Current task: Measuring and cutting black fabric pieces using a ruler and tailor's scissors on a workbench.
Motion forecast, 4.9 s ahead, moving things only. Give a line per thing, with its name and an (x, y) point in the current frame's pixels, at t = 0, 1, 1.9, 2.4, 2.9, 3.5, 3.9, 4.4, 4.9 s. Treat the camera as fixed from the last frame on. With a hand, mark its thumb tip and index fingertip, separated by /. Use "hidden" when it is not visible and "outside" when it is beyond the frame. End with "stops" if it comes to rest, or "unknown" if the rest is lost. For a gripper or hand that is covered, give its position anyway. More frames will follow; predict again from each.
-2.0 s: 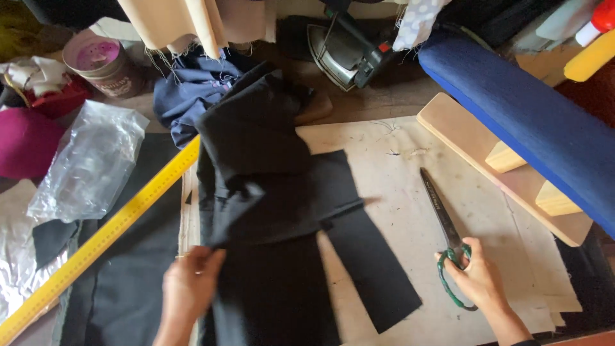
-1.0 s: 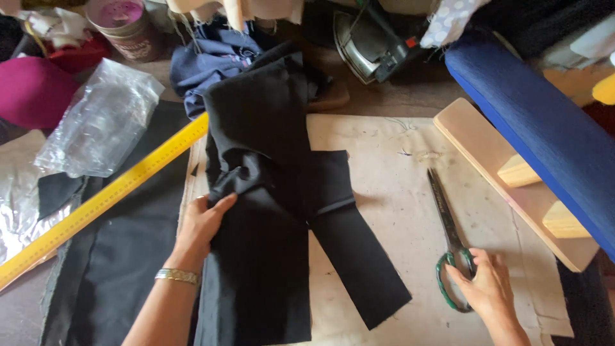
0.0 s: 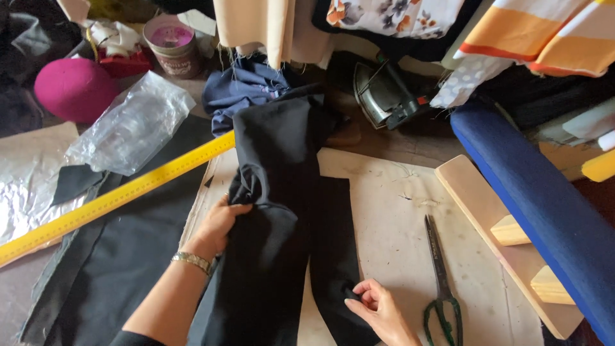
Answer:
large black fabric piece: (274, 216) (240, 207) (219, 220) (214, 217) (226, 210) (216, 213) stops
long yellow ruler: (115, 197) (115, 197) (115, 197) (115, 197) (115, 197) (79, 204) outside outside outside
left hand: (251, 207)/(248, 196) (186, 215)/(183, 188) (223, 338)/(207, 331) (255, 288)/(244, 280) (118, 323)/(117, 321) (106, 198)/(103, 197) outside outside outside
right hand: (348, 300)/(355, 299) (239, 323)/(237, 320) (312, 201)/(317, 199) (311, 199)/(317, 199) (311, 202)/(318, 195) (292, 221)/(285, 222) (278, 234)/(264, 230) (297, 241)/(288, 232) (301, 247)/(293, 238)

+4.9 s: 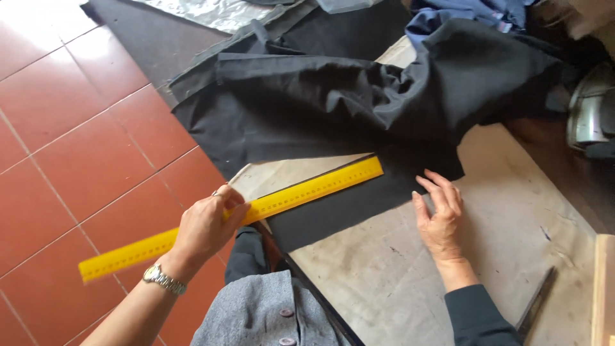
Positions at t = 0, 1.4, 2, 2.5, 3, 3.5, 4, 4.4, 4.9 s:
large black fabric piece: (360, 106) (360, 106) (360, 106) (360, 106) (368, 110) (402, 177) (416, 184) (413, 183) (389, 189)
green-handled tailor's scissors: (536, 303) (536, 303) (536, 303) (536, 303) (536, 303) (536, 303) (536, 303) outside outside
long yellow ruler: (235, 216) (239, 213) (249, 5) outside (547, 72) stops
left hand: (247, 209)/(239, 204) (251, 204)/(242, 210) (221, 56)/(218, 54) outside (316, 112)/(311, 85) (347, 238)/(336, 231) (391, 192)/(378, 168) (366, 201)/(364, 149) (440, 212)/(456, 202)
right hand: (415, 192)/(416, 179) (419, 190)/(420, 176) (444, 200)/(438, 191) (414, 250)/(411, 252) (339, 215)/(342, 227) outside outside outside outside

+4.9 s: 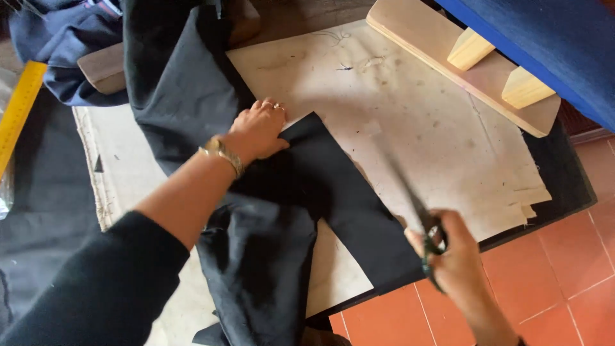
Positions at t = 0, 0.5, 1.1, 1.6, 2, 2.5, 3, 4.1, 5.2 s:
large black fabric piece: (245, 183) (252, 176) (244, 161) (245, 156) (242, 150) stops
green-handled tailor's scissors: (423, 216) (440, 211) (388, 265) (376, 272) (359, 252) (352, 240) (346, 235) (328, 205) (318, 188)
left hand: (285, 147)/(282, 127) (298, 125)/(309, 111) (256, 111)/(253, 77) (287, 153)/(286, 133) (283, 194)/(285, 155) (280, 192)/(289, 156) (277, 188)/(294, 160) (266, 177)/(278, 159) (265, 176)/(277, 158)
right hand: (408, 236)/(423, 225) (420, 239)/(429, 235) (404, 294)/(397, 294) (397, 282)/(391, 282) (384, 267)/(368, 268) (362, 264)/(364, 276) (355, 257)/(351, 273) (346, 224)/(344, 252) (327, 203)/(334, 233)

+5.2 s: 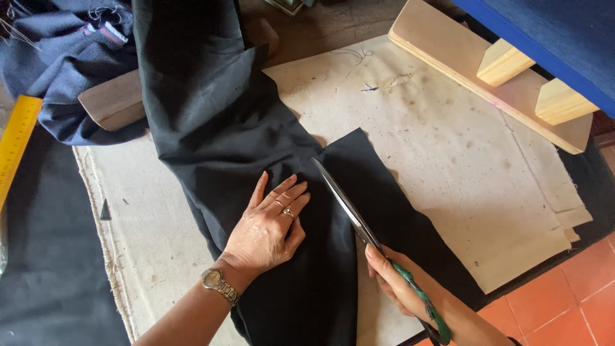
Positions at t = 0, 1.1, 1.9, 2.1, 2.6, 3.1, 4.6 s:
large black fabric piece: (259, 178) (259, 178) (259, 178) (259, 178) (259, 178) (262, 186) (270, 201)
green-handled tailor's scissors: (370, 238) (446, 108) (404, 104) (406, 104) (440, 102) (437, 105) (444, 171)
narrow black fabric strip: hidden hidden hidden hidden (381, 187) (397, 206) (409, 281)
left hand: (297, 218)/(309, 196) (381, 229)/(359, 198) (355, 216)/(344, 186) (353, 215)/(343, 186) (287, 253)/(256, 244) (251, 249)/(225, 260) (325, 231)/(323, 244)
right hand: (368, 244)/(377, 278) (457, 133)/(462, 103) (422, 126)/(426, 92) (416, 124)/(424, 94) (451, 130)/(448, 99) (407, 186)/(416, 189) (468, 177)/(452, 181)

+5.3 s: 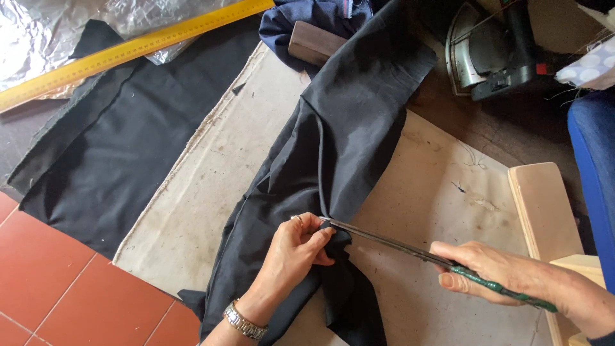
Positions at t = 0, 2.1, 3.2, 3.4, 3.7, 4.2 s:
large black fabric piece: (312, 183) (278, 163) (213, 145) (246, 146) (201, 121) (214, 134)
green-handled tailor's scissors: (437, 260) hidden (498, 247) stops
left hand: (332, 227)/(322, 240) (154, 217)/(161, 211) (66, 91)/(74, 91) (40, 36)/outside (95, 195)/(114, 160) (103, 108)/(104, 107)
right hand: (436, 280)/(456, 276) (398, 48)/(384, 44) (409, 199)/(402, 190) (418, 211)/(413, 203) (397, 220)/(407, 197) (374, 210)/(376, 181)

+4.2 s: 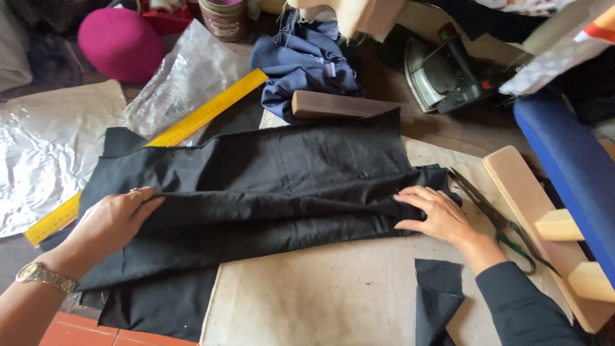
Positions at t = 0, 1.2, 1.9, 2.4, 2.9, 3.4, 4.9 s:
large black fabric piece: (264, 202) (274, 171) (282, 242) (277, 238) (266, 240) (282, 253) (260, 236)
left hand: (159, 206)/(155, 204) (143, 238)/(174, 208) (92, 182)/(103, 159) (154, 267)/(174, 242) (143, 264)/(161, 242) (136, 282)/(163, 255) (138, 292)/(156, 272)
right hand: (401, 223)/(395, 199) (434, 209)/(403, 189) (435, 173)/(434, 157) (370, 254)/(360, 237) (405, 261)/(394, 244) (415, 273)/(410, 274) (420, 250)/(421, 255)

